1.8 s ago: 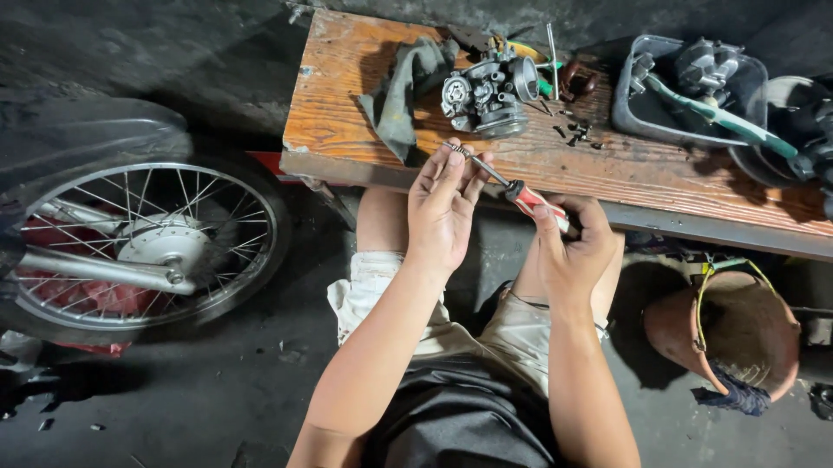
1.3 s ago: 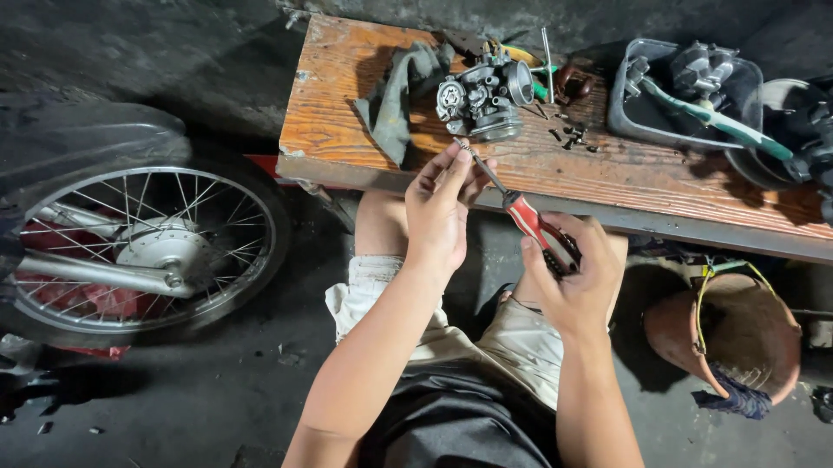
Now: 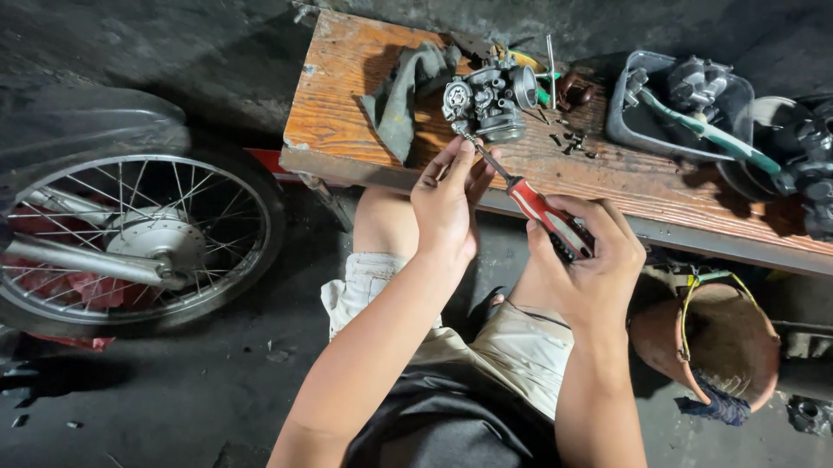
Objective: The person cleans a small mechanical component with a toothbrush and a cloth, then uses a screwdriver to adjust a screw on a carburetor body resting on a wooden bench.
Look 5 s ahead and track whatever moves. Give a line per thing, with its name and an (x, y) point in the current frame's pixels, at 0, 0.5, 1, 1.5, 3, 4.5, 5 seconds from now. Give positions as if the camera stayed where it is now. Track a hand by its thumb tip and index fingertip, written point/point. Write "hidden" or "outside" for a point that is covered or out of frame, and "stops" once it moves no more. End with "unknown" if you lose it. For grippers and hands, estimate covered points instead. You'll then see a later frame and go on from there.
left hand: (467, 147)/(463, 145) (466, 144)/(461, 144) (467, 143)/(462, 141) (453, 144)/(441, 121) (453, 144)/(483, 69) (438, 145)/(477, 74) (459, 153)/(482, 70)

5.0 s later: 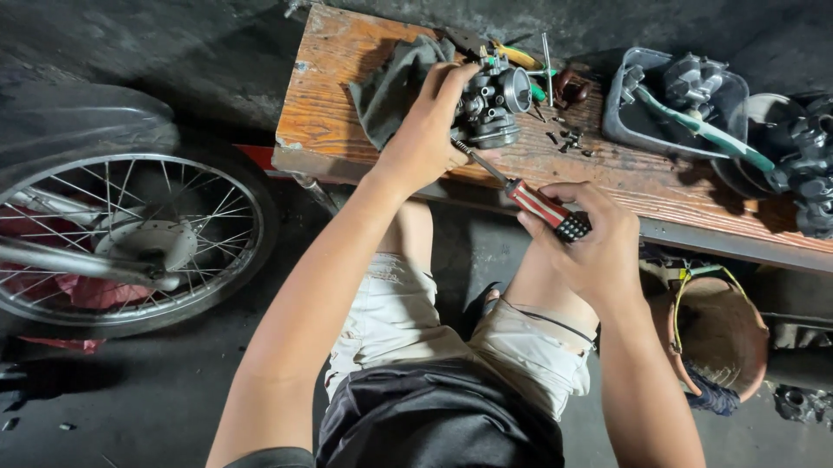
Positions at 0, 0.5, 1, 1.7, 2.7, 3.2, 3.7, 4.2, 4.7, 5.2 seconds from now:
red and white handled screwdriver: (526, 196) (529, 192) (520, 199) (529, 198) (523, 206) (526, 204) (534, 202) (554, 195) stops
small screw with spring: (461, 147) (462, 143) (459, 150) (468, 149) (479, 143) (480, 144) (488, 152) (501, 148) (492, 157) (497, 159)
left hand: (455, 151)/(478, 67) (449, 144)/(479, 64) (448, 128)/(478, 64) (495, 146)/(477, 65) (510, 140)/(477, 68) (497, 150)/(476, 65) (474, 158)/(473, 118) (472, 180)/(465, 175) (472, 182)/(442, 185) (478, 178)/(431, 186)
right hand: (526, 216)/(543, 195) (531, 207)/(543, 187) (529, 212)/(536, 200) (532, 216)/(551, 202) (529, 223)/(540, 205) (523, 221)/(538, 204) (534, 220)/(549, 204) (554, 214)/(575, 198) (555, 214)/(572, 195) (564, 208)/(576, 189)

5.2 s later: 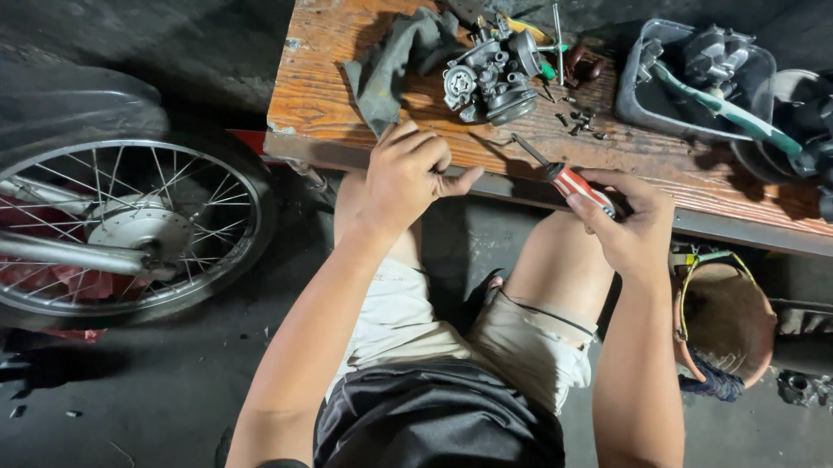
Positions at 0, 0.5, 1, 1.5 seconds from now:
red and white handled screwdriver: (568, 182) (569, 183) (603, 169) (589, 179)
left hand: (482, 164)/(433, 173) (509, 149)/(509, 138) (511, 142)/(511, 128) (508, 139)/(495, 145)
right hand: (573, 195)/(586, 175) (578, 197)/(590, 176) (607, 186)/(619, 163) (597, 194)/(608, 170)

